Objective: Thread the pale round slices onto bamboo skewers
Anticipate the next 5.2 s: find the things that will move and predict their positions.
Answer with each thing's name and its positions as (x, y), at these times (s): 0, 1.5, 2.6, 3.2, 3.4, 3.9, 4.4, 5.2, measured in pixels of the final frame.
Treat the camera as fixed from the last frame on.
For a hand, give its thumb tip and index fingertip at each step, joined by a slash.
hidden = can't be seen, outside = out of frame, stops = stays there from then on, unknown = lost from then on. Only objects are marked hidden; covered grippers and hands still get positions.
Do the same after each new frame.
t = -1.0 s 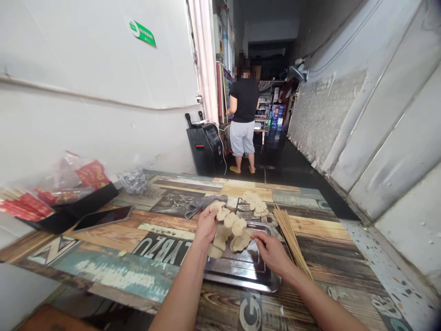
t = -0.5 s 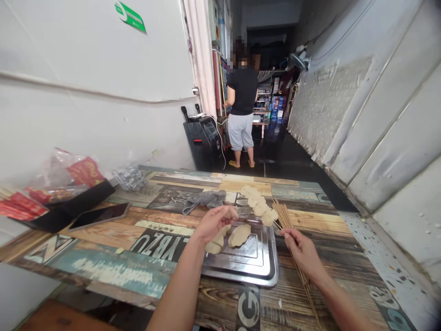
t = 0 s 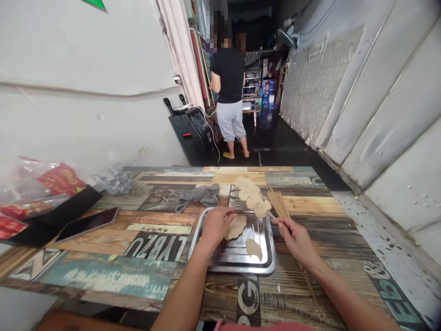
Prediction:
bamboo skewer loaded with pale slices: (259, 207) (257, 207) (248, 214) (246, 215) stops
pale round slice: hidden (237, 213) (216, 200) (215, 199) (216, 198) (219, 200) stops
left hand: (237, 218)/(238, 214) (232, 209)/(230, 210) (215, 199)/(214, 196) (214, 197)/(213, 195) (214, 198)/(214, 195) (218, 199)/(217, 196) (217, 199)/(216, 196) (221, 202)/(220, 200)
right hand: (279, 224)/(273, 224) (278, 225)/(272, 226) (274, 231)/(268, 228) (273, 232)/(266, 229) (273, 232)/(266, 229) (273, 232)/(266, 229) (273, 234)/(265, 230) (269, 236)/(263, 231)

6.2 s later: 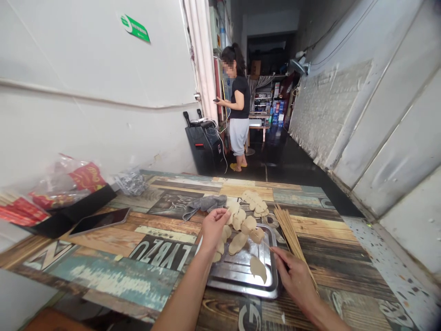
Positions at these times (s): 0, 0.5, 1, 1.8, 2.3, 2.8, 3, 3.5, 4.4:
bamboo skewer loaded with pale slices: (251, 229) (249, 230) (249, 231) (252, 227) (248, 227) (248, 229) (247, 230) (247, 232) (248, 252)
pale round slice: (233, 211) (232, 208) (234, 211) (237, 210) (233, 207) (234, 211) (233, 211) (233, 214) (244, 224)
left hand: (230, 212)/(226, 211) (233, 214)/(233, 209) (236, 215)/(236, 211) (241, 219)/(241, 216) (233, 213)/(240, 213) (234, 215)/(236, 213) (235, 216)/(235, 213) (236, 215)/(235, 211) (250, 225)/(248, 220)
right hand: (277, 257)/(268, 249) (273, 260)/(265, 254) (270, 258)/(264, 258) (271, 256)/(265, 251) (270, 258)/(264, 253) (270, 259)/(263, 256) (269, 259)/(262, 256) (264, 262)/(260, 261) (252, 231)/(250, 231)

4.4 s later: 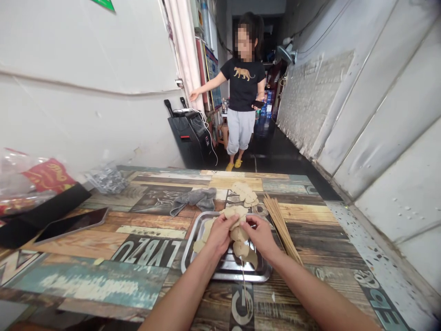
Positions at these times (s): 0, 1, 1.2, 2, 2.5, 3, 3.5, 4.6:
bamboo skewer loaded with pale slices: (239, 241) (243, 235) (243, 233) (247, 194) stops
pale round slice: (234, 215) (235, 215) (234, 213) (239, 185) stops
thin bamboo skewer: hidden hidden hidden hidden hidden (281, 215) (285, 209) (252, 239)
pale round slice: hidden hidden hidden hidden hidden hidden (237, 224) (228, 211)
left hand: (241, 215)/(238, 211) (232, 213)/(235, 212) (228, 211)/(231, 211) (226, 213)/(225, 211) (231, 220)/(228, 220) (231, 228)/(233, 225) (238, 219)/(235, 218) (224, 211)/(224, 206)
right hand: (242, 221)/(240, 221) (251, 228)/(251, 232) (256, 253)/(256, 252) (261, 208)/(259, 213) (283, 220)/(286, 225) (286, 222)/(286, 230) (289, 217)/(285, 220) (264, 255)/(254, 242)

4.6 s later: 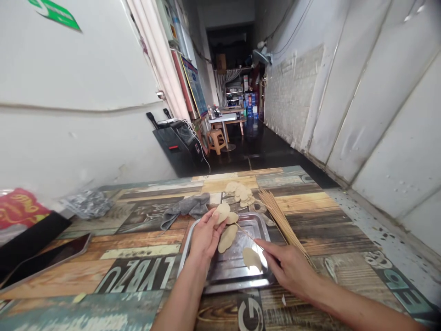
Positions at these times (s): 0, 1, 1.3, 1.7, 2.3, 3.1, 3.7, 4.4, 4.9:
pale round slice: (222, 213) (223, 211) (225, 214) (233, 222) (230, 214) (225, 213) (224, 214) (228, 215) (231, 215)
left hand: (218, 213)/(216, 209) (218, 211)/(218, 207) (224, 213)/(222, 208) (232, 219)/(232, 212) (226, 214)/(222, 209) (219, 213)/(219, 209) (218, 215)/(218, 210) (223, 215)/(222, 212) (227, 216)/(222, 214)
right hand: (266, 254)/(253, 242) (265, 256)/(252, 244) (266, 257)/(253, 245) (267, 257)/(252, 249) (266, 255)/(254, 251) (264, 254)/(252, 249) (264, 256)/(254, 254) stops

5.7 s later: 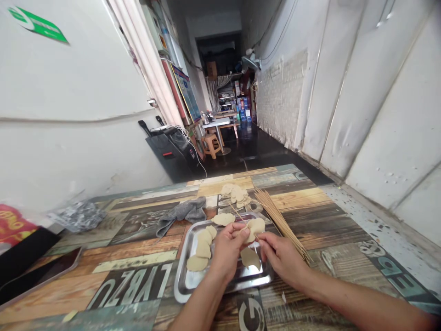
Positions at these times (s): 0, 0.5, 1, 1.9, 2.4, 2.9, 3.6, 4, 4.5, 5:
thin bamboo skewer: (251, 230) (250, 223) (258, 211) (254, 225) (256, 219) (254, 220) (239, 239) stops
pale round slice: (254, 228) (237, 213) (249, 201) (247, 215) (251, 209) (248, 213) (238, 234) stops
pale oval slice with a pointed tip: (251, 258) (251, 258) (251, 258) (251, 258) (251, 258) (238, 230) (204, 211) stops
left hand: (251, 229)/(246, 229) (227, 217)/(227, 214) (228, 231)/(229, 230) (231, 239)/(224, 232) (247, 256)/(246, 252) (237, 231)/(234, 232) (204, 210)/(202, 211) stops
right hand: (260, 240)/(255, 247) (263, 236)/(258, 242) (270, 228)/(265, 227) (263, 234)/(259, 237) (266, 230)/(262, 233) (262, 233)/(260, 238) (257, 251)/(254, 259) (257, 251)/(251, 256) stops

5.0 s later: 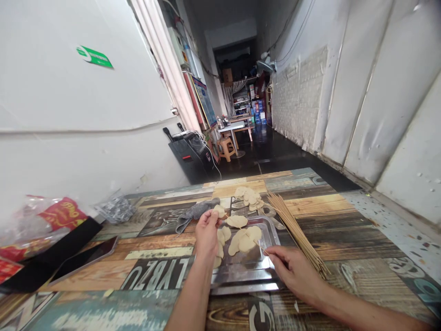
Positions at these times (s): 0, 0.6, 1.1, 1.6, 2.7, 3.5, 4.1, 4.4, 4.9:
pale round slice: (251, 237) (250, 238) (251, 238) (252, 236) (250, 236) (251, 235) (250, 237) (250, 235) (254, 228)
pale oval slice with a pointed tip: (219, 211) (221, 212) (222, 211) (224, 212) (225, 212) (229, 211) (230, 213) (234, 213) (246, 222)
left hand: (219, 211)/(216, 211) (220, 210)/(217, 211) (221, 211)/(218, 211) (223, 211)/(220, 211) (222, 213)/(220, 212) (228, 213)/(224, 212) (226, 212)/(225, 212) (231, 213)/(229, 214) (245, 220)/(244, 219)

